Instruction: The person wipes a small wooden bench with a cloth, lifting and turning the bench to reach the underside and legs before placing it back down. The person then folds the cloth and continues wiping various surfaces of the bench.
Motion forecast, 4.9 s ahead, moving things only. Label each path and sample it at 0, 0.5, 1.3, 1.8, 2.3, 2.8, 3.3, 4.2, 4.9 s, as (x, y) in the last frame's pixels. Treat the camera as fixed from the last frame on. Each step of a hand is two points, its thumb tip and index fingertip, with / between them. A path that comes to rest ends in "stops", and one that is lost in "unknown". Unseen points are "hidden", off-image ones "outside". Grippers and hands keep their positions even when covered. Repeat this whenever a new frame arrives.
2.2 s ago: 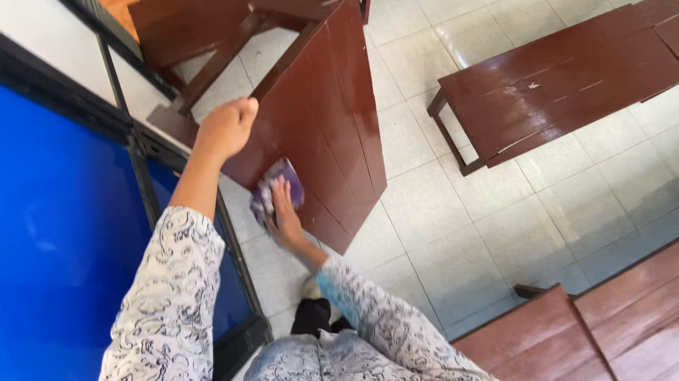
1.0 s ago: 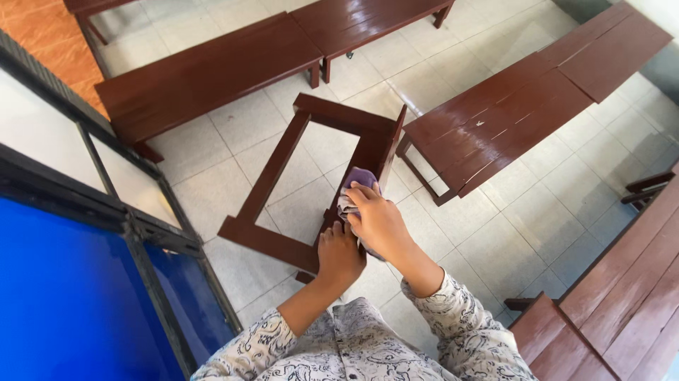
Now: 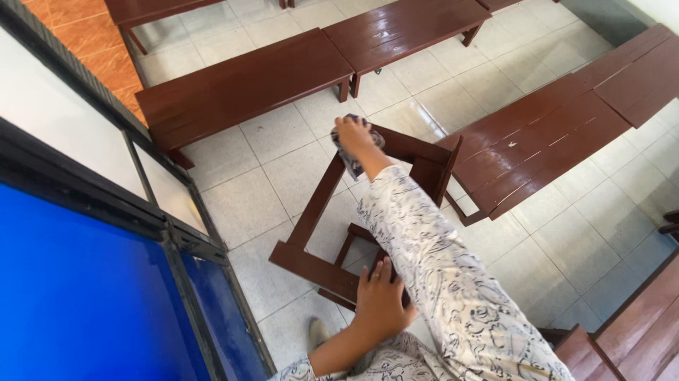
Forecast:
small brown wooden bench: (371, 217) (381, 229) (401, 281) (397, 255) (394, 239) (397, 246) (397, 242) (329, 208) (298, 187)
purple and white cloth: (356, 144) (402, 179) (416, 218) (347, 294) (297, 280) (394, 268) (428, 150) (422, 174) (301, 249)
left hand: (410, 303)/(397, 275) (411, 299)/(384, 265) (425, 319)/(378, 320) (423, 315)/(389, 305) (427, 316)/(378, 306) (422, 313)/(376, 309) (411, 301)/(372, 287) (291, 222)/(280, 220) (234, 185)/(225, 178)
right hand: (343, 132)/(340, 123) (389, 161)/(396, 158) (381, 226)/(381, 216) (355, 308)/(339, 306) (303, 290)/(280, 287) (403, 271)/(393, 278) (428, 159)/(422, 162) (424, 177)/(424, 170) (300, 255)/(299, 238)

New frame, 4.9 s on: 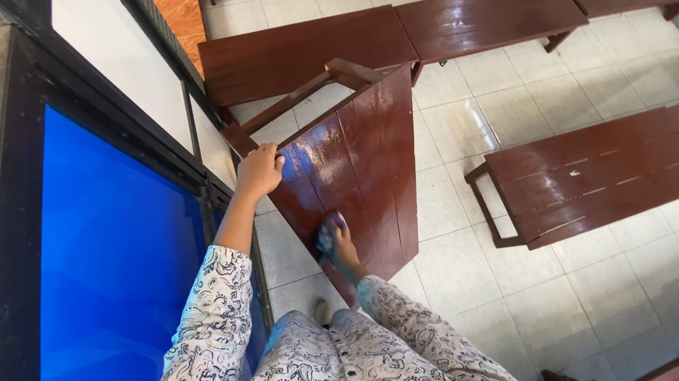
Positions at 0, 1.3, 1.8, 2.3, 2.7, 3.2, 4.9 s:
small brown wooden bench: (345, 175) (434, 148) (477, 162) (487, 168) (478, 172) (454, 202) (285, 163)
purple and white cloth: (331, 235) (440, 103) (585, 124) (611, 144) (602, 154) hidden (439, 226)
left hand: (282, 159)/(275, 150) (353, 107)/(334, 97) (396, 176)/(385, 171) (379, 189)/(357, 182) (331, 213)/(309, 227) (313, 200)/(314, 211) unknown
right hand: (329, 241)/(331, 224) (430, 114)/(447, 82) (569, 120)/(605, 104) (598, 136)/(636, 128) (590, 149)/(631, 136) (535, 193)/(554, 191) (447, 219)/(442, 220)

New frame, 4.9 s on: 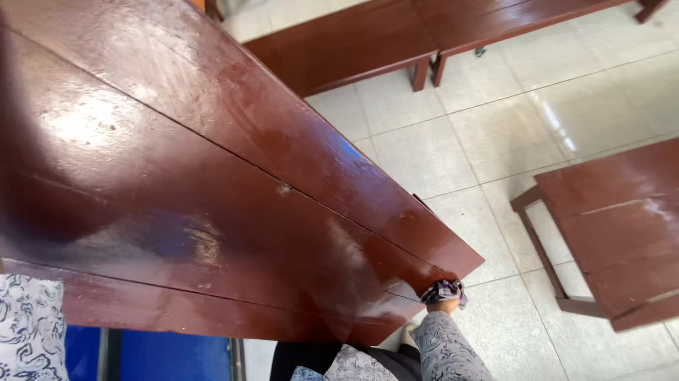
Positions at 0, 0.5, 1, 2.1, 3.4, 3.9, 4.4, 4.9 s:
small brown wooden bench: (212, 201) (245, 194) (300, 181) (315, 150) (260, 142) (275, 127) (259, 125) (253, 127)
purple and white cloth: (443, 293) (445, 292) (422, 229) (341, 82) outside (264, 202) (237, 99) (265, 106)
right hand: (456, 282)/(449, 283) (453, 280)/(455, 281) (429, 222)/(430, 214) (309, 117)/(334, 65) outside (243, 220)/(262, 157) (214, 113)/(242, 63) (252, 107)/(277, 67)

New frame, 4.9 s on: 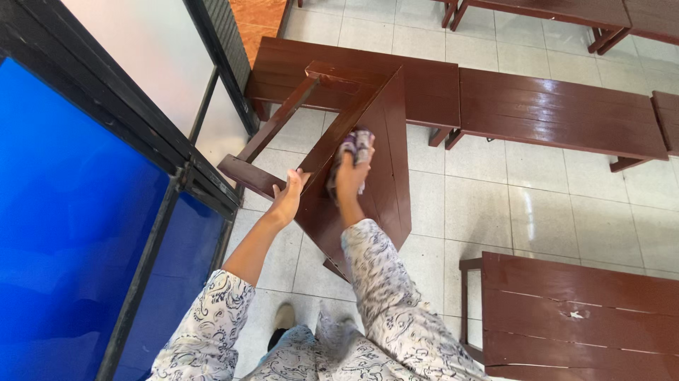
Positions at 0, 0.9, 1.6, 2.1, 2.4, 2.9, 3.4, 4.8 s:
small brown wooden bench: (345, 169) (348, 168) (352, 174) (346, 169) (336, 163) (315, 170) (327, 160) (329, 154)
purple and white cloth: (353, 157) (349, 227) (338, 255) (316, 194) (334, 227) (353, 258) (329, 176) (341, 139)
left hand: (292, 176)/(306, 172) (297, 174)/(302, 174) (293, 172)/(297, 165) (291, 172)/(295, 161) (288, 170)/(277, 151) (273, 162)/(263, 140) (285, 172)/(271, 145) (273, 166)/(243, 166)
right hand: (346, 155)/(370, 138) (351, 214)/(364, 207) (327, 245)/(341, 228) (306, 204)/(327, 176) (328, 228)/(344, 212) (350, 254)/(358, 251) (323, 179)/(345, 162) (324, 150)/(348, 125)

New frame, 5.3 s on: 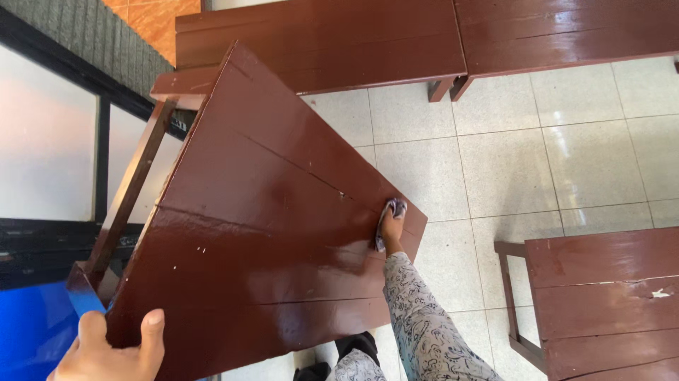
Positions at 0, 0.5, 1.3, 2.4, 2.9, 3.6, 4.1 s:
small brown wooden bench: (255, 228) (275, 256) (202, 331) (354, 343) (340, 349) (378, 289) (362, 336)
purple and white cloth: (390, 220) (298, 162) (269, 242) outside (425, 334) (469, 260) outside
left hand: (158, 313)/(110, 347) (198, 320)/(146, 335) outside/(185, 359) outside outside (273, 359)/(302, 303) (253, 367)/(300, 281)
right hand: (389, 204)/(401, 203) (271, 179)/(309, 138) (254, 266)/(285, 220) outside (433, 291)/(452, 298) (459, 194)/(477, 196) outside

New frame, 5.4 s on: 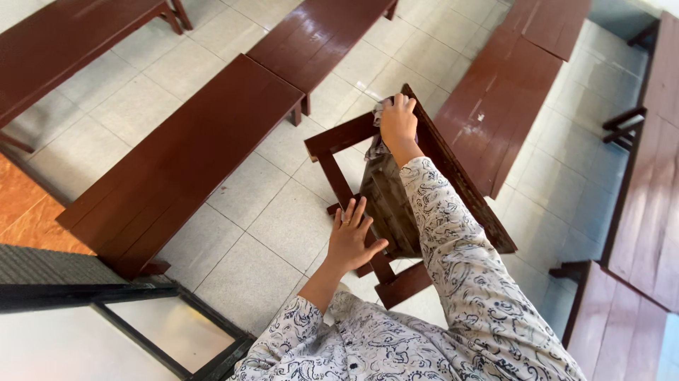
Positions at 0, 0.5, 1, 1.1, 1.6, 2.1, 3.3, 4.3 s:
small brown wooden bench: (398, 196) (404, 192) (404, 201) (406, 193) (403, 194) (413, 202) (410, 193) (418, 201)
purple and white cloth: (384, 125) (451, 243) (417, 283) (393, 300) (456, 259) (396, 278) (358, 203) (419, 294)
left hand: (385, 241)/(367, 217) (383, 236)/(369, 216) (378, 235)/(369, 217) (375, 234)/(368, 220) (372, 227)/(371, 218) (344, 232)/(332, 208) (380, 308)/(373, 281) (415, 234)/(405, 214)
right hand: (389, 116)/(388, 103) (466, 241)/(461, 227) (413, 300)/(411, 276) (389, 311)/(388, 294) (448, 270)/(451, 252) (398, 294)/(389, 278) (357, 210)/(341, 206) (410, 302)/(420, 296)

